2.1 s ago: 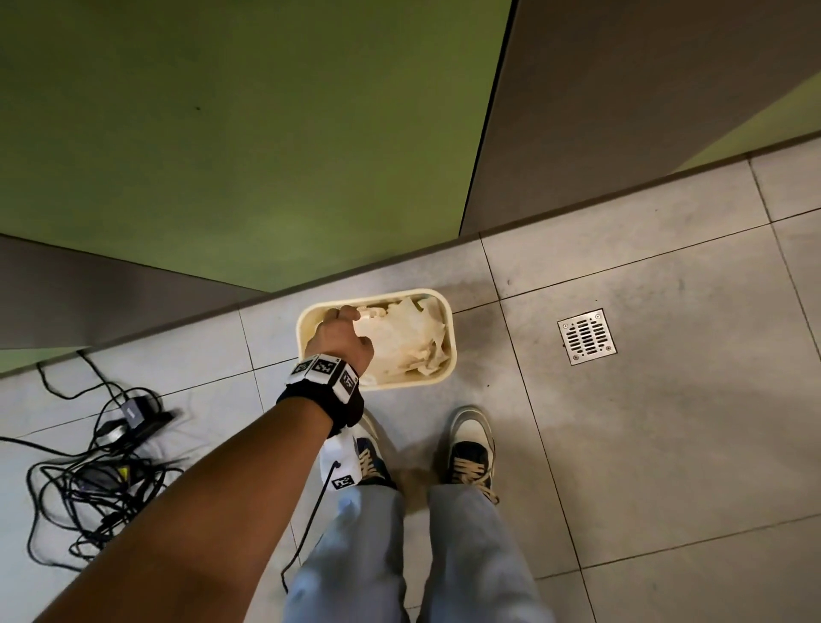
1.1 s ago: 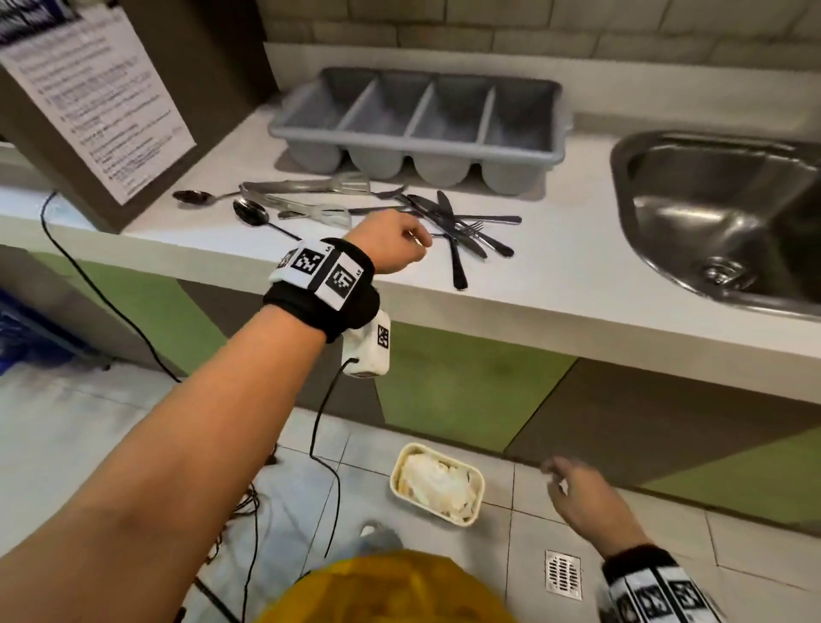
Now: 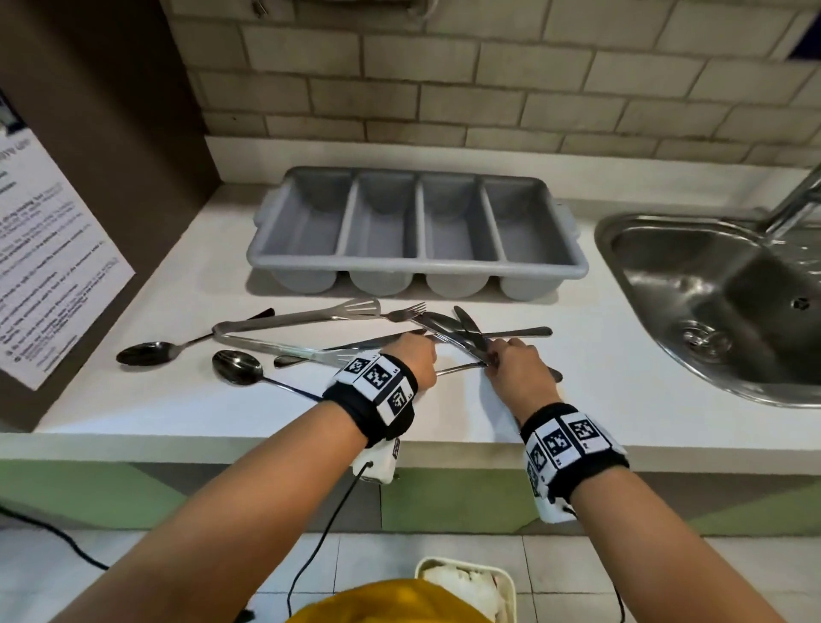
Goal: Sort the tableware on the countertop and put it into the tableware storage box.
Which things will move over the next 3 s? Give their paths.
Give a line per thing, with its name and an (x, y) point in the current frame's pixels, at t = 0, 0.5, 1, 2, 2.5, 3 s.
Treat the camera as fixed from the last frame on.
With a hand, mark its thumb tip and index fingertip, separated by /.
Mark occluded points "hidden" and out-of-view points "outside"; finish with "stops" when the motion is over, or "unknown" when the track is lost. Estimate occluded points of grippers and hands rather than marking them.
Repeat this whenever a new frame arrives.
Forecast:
metal fork: (449, 370) (449, 364) (444, 362) (437, 360) (409, 352) (400, 289)
table knife: (462, 342) (469, 343) (474, 337) (479, 339) (490, 344) (500, 343)
table knife: (477, 334) (476, 331) (488, 338) (498, 348) (507, 346) (519, 351)
left hand: (425, 370)/(427, 366) (416, 366)/(418, 355) (413, 374)/(413, 358) (409, 379)/(399, 365) (398, 357)/(384, 359) (379, 315)/(380, 322)
right hand: (491, 364)/(492, 356) (504, 362)/(492, 346) (517, 367)/(503, 344) (527, 376)/(512, 353) (532, 371)/(524, 345) (550, 375)/(536, 353)

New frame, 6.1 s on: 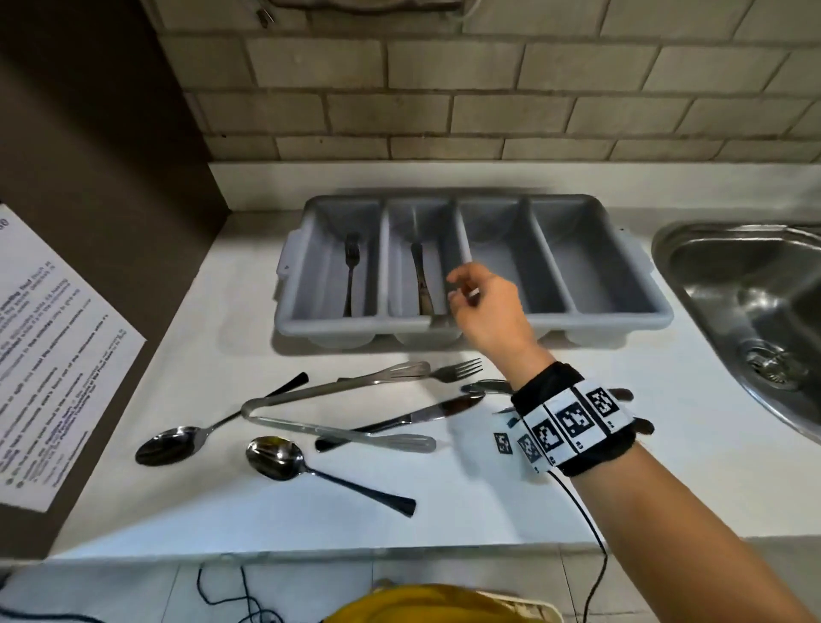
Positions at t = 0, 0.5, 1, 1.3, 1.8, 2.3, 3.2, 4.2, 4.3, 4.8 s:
metal spoon: (323, 475) (323, 475) (323, 475) (323, 475) (289, 480) (348, 352) (501, 253) (493, 283) stops
metal tongs: (340, 407) (340, 407) (340, 407) (327, 412) (323, 407) (479, 275) (598, 239) hidden hidden hidden

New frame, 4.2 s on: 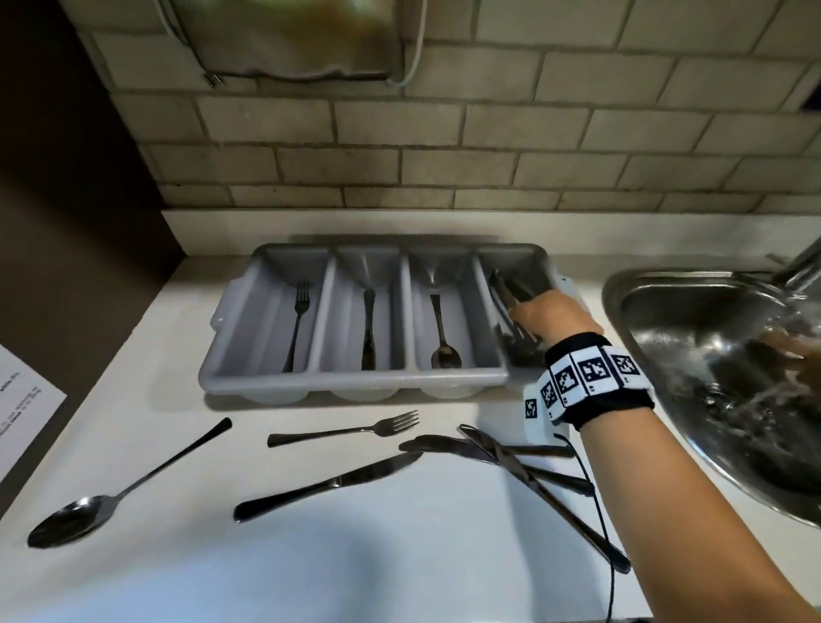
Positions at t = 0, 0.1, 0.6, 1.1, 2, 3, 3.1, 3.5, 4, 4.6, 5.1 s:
table knife: (544, 495) (544, 495) (544, 495) (526, 478) (498, 452) (482, 481) (471, 486) (386, 419) (363, 424) (387, 345) hidden
table knife: (331, 484) (331, 484) (331, 484) (331, 484) (345, 476) (335, 410) (338, 398) (367, 398) (355, 416) (382, 334) hidden

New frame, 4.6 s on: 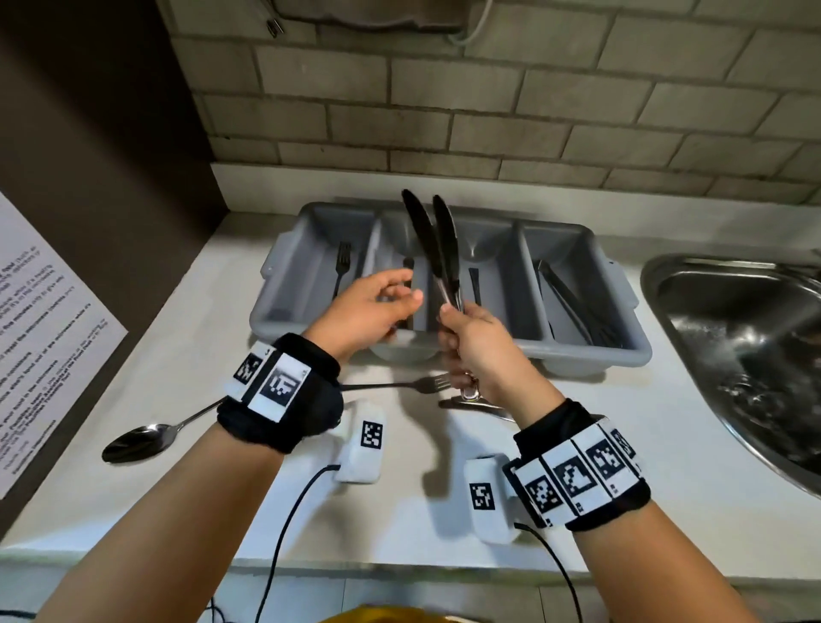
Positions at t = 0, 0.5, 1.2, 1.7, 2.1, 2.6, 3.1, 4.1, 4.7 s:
metal fork: (395, 385) (395, 385) (395, 385) (395, 385) (395, 385) (399, 388) (395, 389) (400, 365) (329, 266)
table knife: (455, 295) hidden hidden (413, 295) stops
table knife: (444, 288) hidden hidden (407, 295) stops
table knife: (494, 410) (494, 410) (494, 410) (494, 410) (494, 410) (534, 437) (530, 451) (492, 451) (452, 364)

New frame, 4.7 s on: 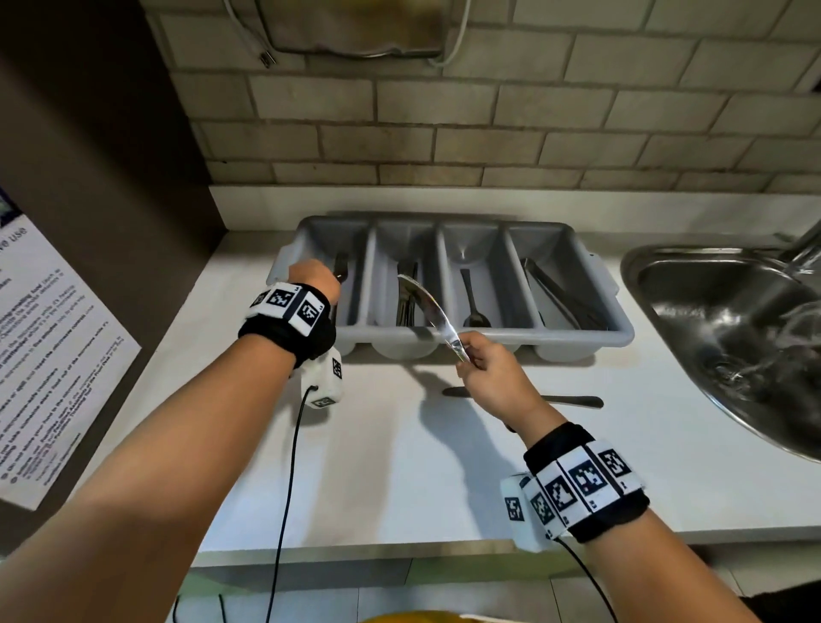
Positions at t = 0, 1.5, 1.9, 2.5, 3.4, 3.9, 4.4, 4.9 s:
metal fork: (331, 272) (337, 291) stops
metal spoon: (204, 428) (204, 428) (204, 428) (204, 428) (222, 420) (246, 408) (317, 363) (316, 315)
table knife: (455, 344) hidden (406, 294) stops
table knife: (532, 397) (532, 397) (532, 397) (532, 397) (521, 403) (511, 401) (455, 349) (421, 272)

